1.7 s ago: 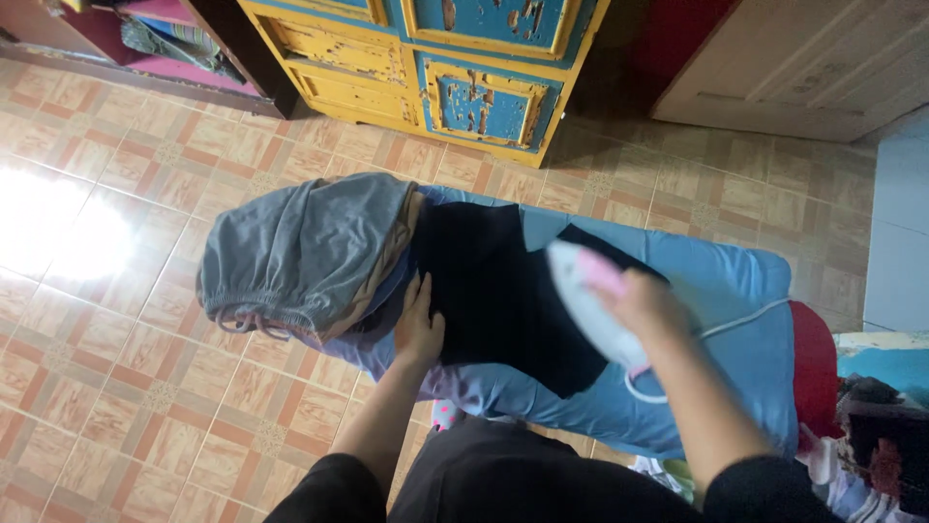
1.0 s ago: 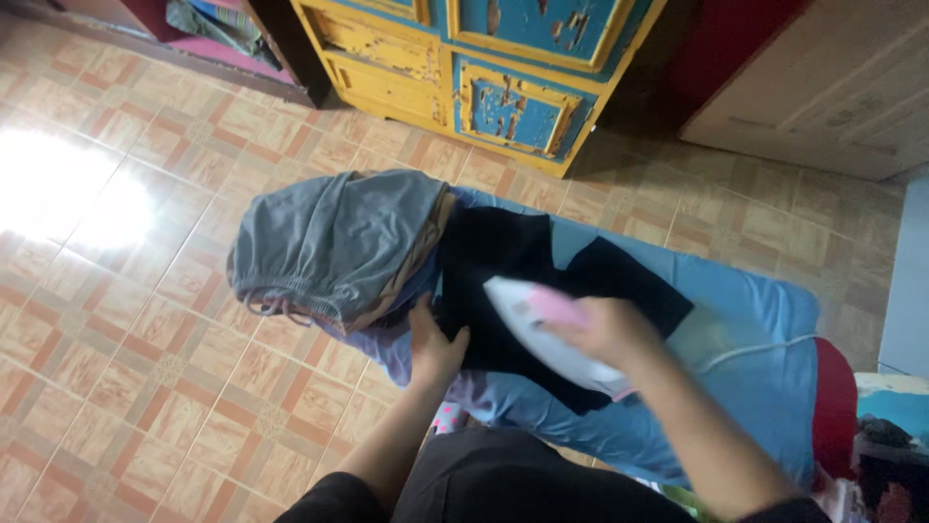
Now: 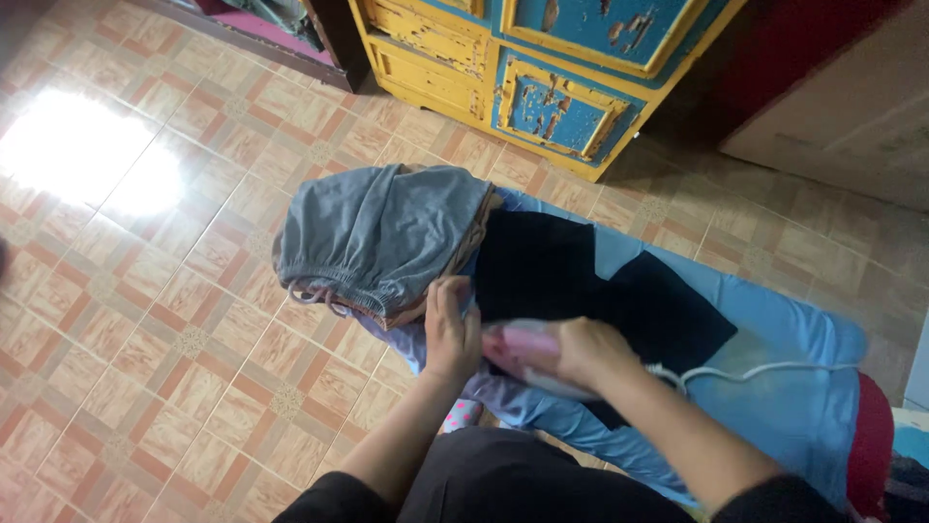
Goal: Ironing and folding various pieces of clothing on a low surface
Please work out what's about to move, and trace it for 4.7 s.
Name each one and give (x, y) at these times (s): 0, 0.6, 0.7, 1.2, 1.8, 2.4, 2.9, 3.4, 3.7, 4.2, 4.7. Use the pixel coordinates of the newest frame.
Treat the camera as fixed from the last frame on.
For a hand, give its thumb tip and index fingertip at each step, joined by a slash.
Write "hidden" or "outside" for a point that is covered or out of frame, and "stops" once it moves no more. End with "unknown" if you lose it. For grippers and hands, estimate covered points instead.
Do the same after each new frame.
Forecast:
pink and white iron: (540, 356) (646, 351) (695, 328) (765, 384) outside outside outside (864, 407) (782, 371) (790, 361) (865, 322)
black shorts with cartoon print: (588, 298) (588, 298) (588, 298) (588, 298) (668, 310) (641, 314) (650, 301) (638, 312) stops
left hand: (470, 308)/(465, 281) (562, 314)/(559, 266) (560, 307)/(558, 265) (522, 299)/(487, 254) (648, 372)/(625, 296) (593, 197)/(603, 178) (524, 319)/(552, 316) (571, 392)/(582, 332) (588, 387)/(592, 332) (592, 379)/(585, 310) (595, 311)/(584, 310)
right hand: (521, 363)/(547, 344) (630, 348)/(663, 352) (678, 312)/(713, 331) (772, 357)/(794, 398) (684, 298)/(693, 269) (787, 318)/(794, 295) (712, 402)/(702, 381) (818, 378)/(851, 399) (667, 349)/(700, 360) (648, 368)/(684, 368) (739, 331)/(768, 344)

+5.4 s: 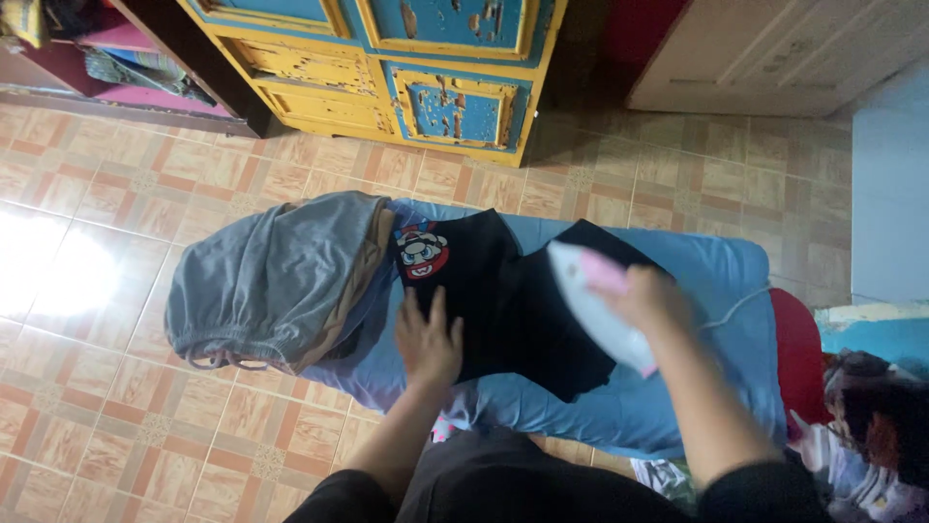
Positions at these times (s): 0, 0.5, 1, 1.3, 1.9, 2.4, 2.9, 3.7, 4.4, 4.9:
pink and white iron: (602, 302) (474, 341) (430, 326) (430, 321) (498, 317) (599, 313) (632, 297) (710, 388) stops
black shorts with cartoon print: (523, 305) (523, 305) (523, 305) (523, 305) (523, 305) (523, 305) (523, 305) (553, 337) (532, 368) (518, 304)
left hand: (463, 321)/(443, 290) (400, 315)/(386, 266) (409, 306)/(401, 268) (396, 299)/(394, 261) (449, 275)/(439, 242) (497, 324)/(485, 279) (507, 366)/(509, 304) (544, 293)/(537, 271) (445, 253)/(463, 243) (416, 229)/(419, 236)
right hand: (590, 292)/(628, 288) (513, 312)/(546, 297) (475, 299)/(514, 285) (478, 299)/(515, 284) (518, 324)/(552, 312) (600, 318)/(638, 316) (623, 277)/(652, 288) (569, 338)/(578, 314) (627, 296)/(644, 284) (593, 358)/(598, 346)

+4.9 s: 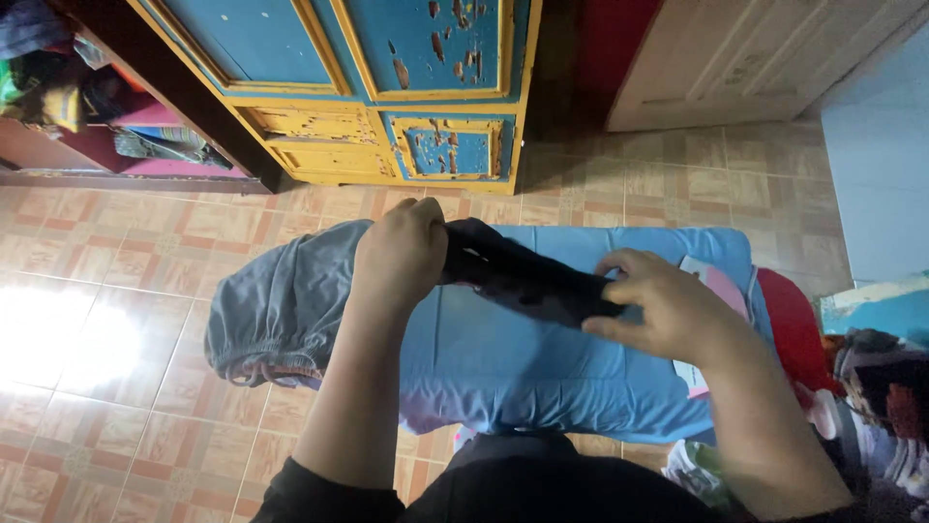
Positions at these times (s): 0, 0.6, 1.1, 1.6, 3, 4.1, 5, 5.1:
pink and white iron: (711, 312) (711, 312) (711, 312) (711, 312) (711, 312) (583, 307) (535, 254) (521, 270)
black shorts with cartoon print: (525, 276) (545, 261) (540, 313) (550, 250) (528, 281) (514, 306) stops
left hand: (431, 220)/(433, 228) (451, 245)/(474, 241) (454, 268)/(451, 238) (453, 349)/(453, 331) (491, 331)/(467, 299) (483, 356)/(465, 312) (485, 387)/(458, 341) (462, 367)/(440, 333)
right hand: (598, 320)/(601, 309) (653, 239)/(655, 224) (647, 284)/(652, 257) (648, 357)/(655, 340) (580, 329)/(600, 323) (585, 305)/(610, 318) (519, 248)/(555, 246) (508, 266)/(542, 260)

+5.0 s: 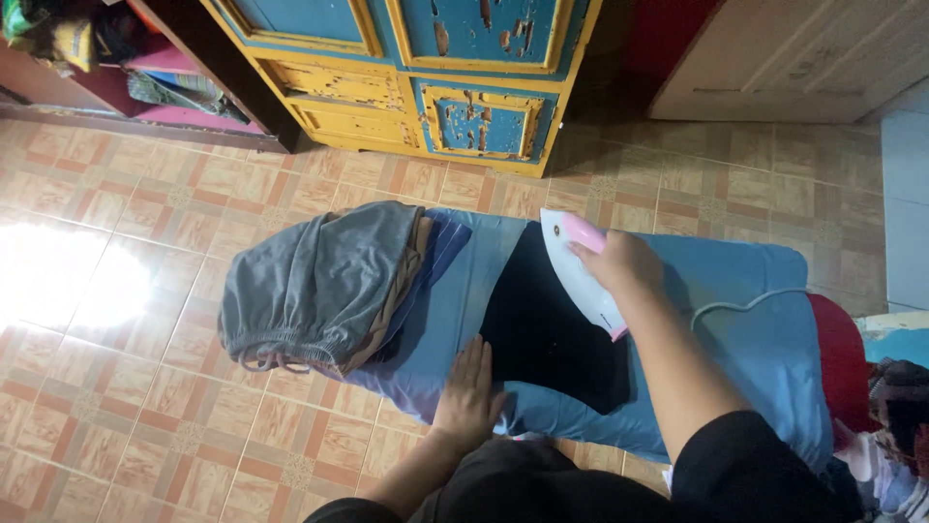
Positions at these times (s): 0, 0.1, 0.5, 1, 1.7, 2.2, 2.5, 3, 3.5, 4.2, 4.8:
pink and white iron: (585, 270) (566, 285) (571, 293) (707, 336) (721, 338) (721, 338) (709, 334) (524, 335) (572, 341) (711, 329) (711, 329)
black shorts with cartoon print: (552, 327) (552, 327) (552, 327) (552, 327) (557, 348) (540, 345) (531, 347) (531, 347) (531, 347) (535, 341) (744, 384)
left hand: (507, 396)/(482, 345) (485, 374)/(464, 335) (473, 324)/(444, 283) (482, 389)/(510, 345) (480, 340)/(477, 312) (477, 350)/(479, 310) (477, 356)/(473, 314) (442, 352)/(423, 315) (482, 325)/(469, 288) (486, 351)/(454, 320) (620, 345)/(622, 291)
right hand: (560, 254)/(598, 254) (545, 273)/(581, 268) (555, 287)/(586, 284) (695, 338)/(749, 305) (629, 346)/(648, 305) (597, 349)/(594, 309) (721, 329)/(757, 320) (505, 340)/(535, 325) (557, 335)/(593, 343) (609, 364)/(625, 338) (716, 430)/(743, 392)

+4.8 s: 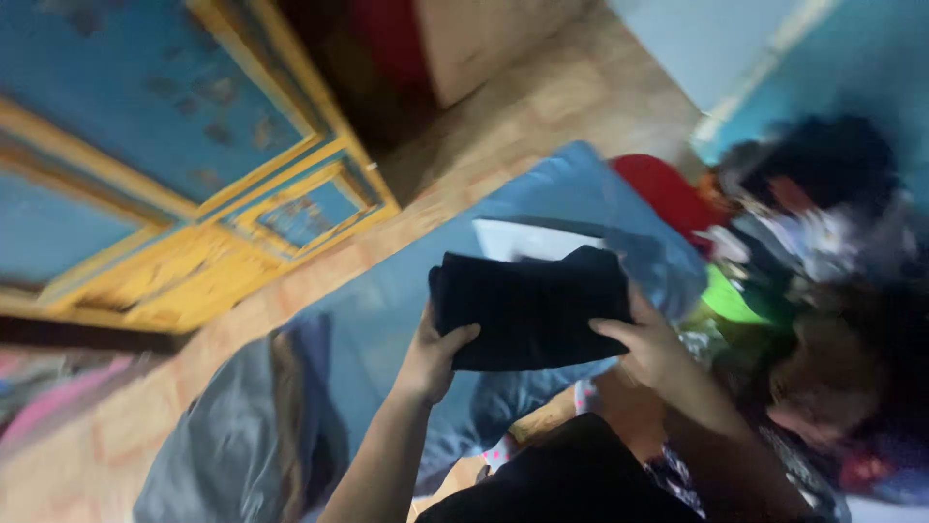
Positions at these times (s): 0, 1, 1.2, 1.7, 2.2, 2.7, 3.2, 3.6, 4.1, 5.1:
black shorts with cartoon print: (530, 309) outside outside outside stops
gray drawstring shorts: (215, 443) (215, 443) (215, 443) (215, 443) (215, 443) (215, 443) (356, 308) (361, 329) (356, 335) (374, 185)
left hand: (475, 330)/(456, 284) (873, 249)/(869, 226) (907, 171)/(911, 134) (848, 194)/(856, 168) (889, 120)/(882, 73) (547, 227)/(536, 197) (367, 335)/(355, 330) (402, 366)/(398, 362) (356, 393)/(345, 377) (292, 226)/(255, 210)
right hand: (599, 330)/(597, 286) outside outside (871, 204)/(915, 186) (875, 130)/(893, 91) (581, 239)/(567, 189) (469, 315)/(443, 290) (474, 322)/(448, 303) (424, 382)/(416, 356) (463, 123)/(447, 110)

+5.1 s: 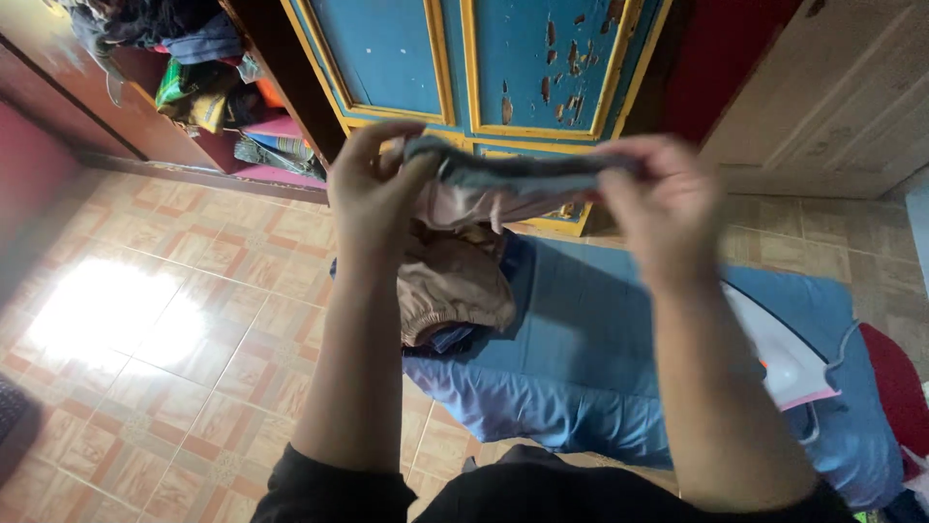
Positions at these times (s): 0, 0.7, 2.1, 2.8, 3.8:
gray drawstring shorts: (508, 177) (730, 155) (590, 310) stops
white spray bottle with dark label: hidden hidden (897, 522) outside (669, 422)
left hand: (431, 154)/(418, 126) (662, 79)/(687, 36) (899, 511)/outside outside (662, 360)/(676, 320)
right hand: (608, 170)/(603, 151) (866, 146)/(882, 130) (908, 496)/outside outside (647, 380)/(651, 358)

